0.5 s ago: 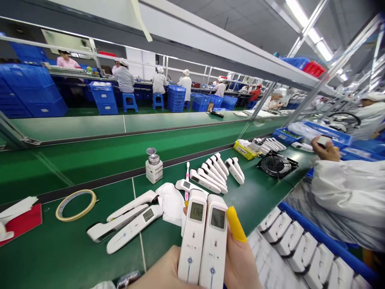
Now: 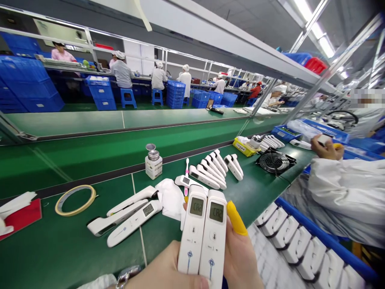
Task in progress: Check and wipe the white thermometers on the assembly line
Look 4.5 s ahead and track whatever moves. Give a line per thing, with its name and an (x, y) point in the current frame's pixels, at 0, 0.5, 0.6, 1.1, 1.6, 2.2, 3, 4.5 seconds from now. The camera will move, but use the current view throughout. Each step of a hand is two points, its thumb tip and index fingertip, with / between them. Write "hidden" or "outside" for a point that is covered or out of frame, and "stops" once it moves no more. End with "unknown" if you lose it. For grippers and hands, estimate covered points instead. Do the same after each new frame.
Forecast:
pair of white infrared thermometers: (204, 239) (204, 242) (206, 242) (202, 235) (194, 226) (190, 212) (148, 216) (163, 221)
white wiping cloth: (171, 198) (171, 198) (171, 198) (171, 198) (171, 198) (171, 198) (176, 208) (170, 220)
left hand: (213, 281)/(221, 252) (209, 275)/(217, 244) (200, 254)/(210, 236) (187, 225)/(211, 238) (183, 217)/(196, 220) (197, 248)/(184, 200) (143, 236)/(142, 210) (158, 246)/(164, 213)
right hand: (228, 210)/(211, 208) (231, 229)/(189, 224) (229, 214)/(193, 210) (225, 206)/(193, 205) (216, 201)/(194, 198) (202, 193)/(192, 186) (183, 206)/(179, 202) (168, 243)/(151, 237)

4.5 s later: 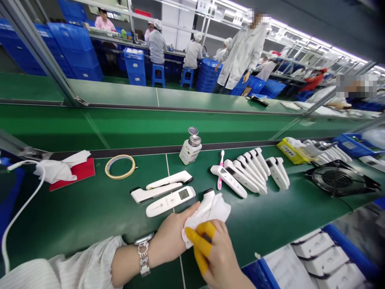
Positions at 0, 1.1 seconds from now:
white wiping cloth: (211, 213) (222, 222)
right hand: (207, 234)/(192, 223) (234, 220)/(229, 210)

